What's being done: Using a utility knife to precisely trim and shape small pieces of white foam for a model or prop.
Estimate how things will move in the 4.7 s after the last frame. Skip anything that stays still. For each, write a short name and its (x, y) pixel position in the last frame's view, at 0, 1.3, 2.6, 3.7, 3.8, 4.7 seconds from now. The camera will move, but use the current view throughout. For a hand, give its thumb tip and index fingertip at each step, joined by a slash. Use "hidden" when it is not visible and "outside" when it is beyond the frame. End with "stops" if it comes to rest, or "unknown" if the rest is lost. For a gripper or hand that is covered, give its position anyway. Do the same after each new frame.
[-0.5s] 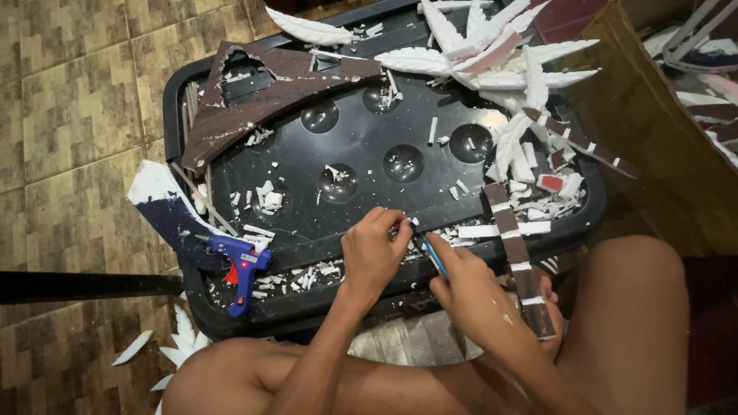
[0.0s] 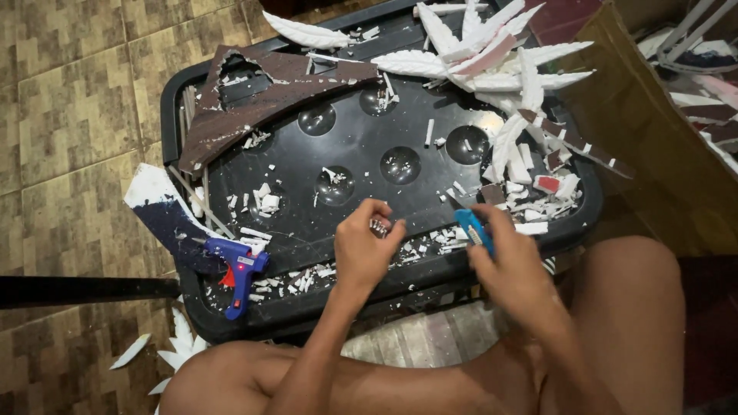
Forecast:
blue utility knife: (473, 229) (469, 268) (467, 272) (470, 268) (470, 268) (474, 264)
small notched brown and white foam piece: (379, 227) (421, 246) (421, 259) (422, 263) stops
left hand: (401, 224)/(389, 217) (406, 258)/(408, 239) (402, 251)/(399, 237) (400, 258)/(404, 259) (396, 272)/(401, 259) (401, 276)/(395, 271)
right hand: (474, 251)/(470, 208) (437, 262)/(436, 249) (435, 258)/(430, 250) (437, 255)/(430, 245) (437, 258)/(431, 247) (441, 260)/(439, 242)

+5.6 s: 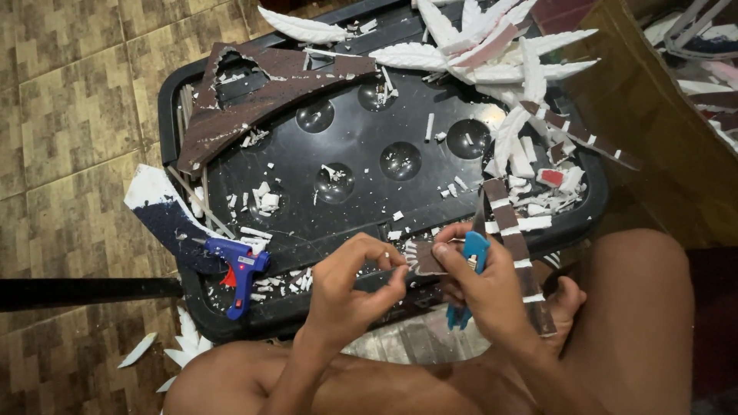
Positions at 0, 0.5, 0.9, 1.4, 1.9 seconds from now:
blue utility knife: (472, 264) (466, 270) (454, 286) (456, 279) (442, 277)
small notched brown and white foam piece: (423, 257) (419, 256) (422, 258) (408, 261) (399, 253)
left hand: (401, 273)/(387, 269) (400, 270)/(397, 269) (408, 274)/(400, 223) (410, 272)/(401, 247) (393, 250)/(419, 227)
right hand: (440, 252)/(438, 243) (438, 252)/(436, 246) (436, 251)/(426, 248) (439, 253)/(425, 251) (419, 284)/(430, 296)

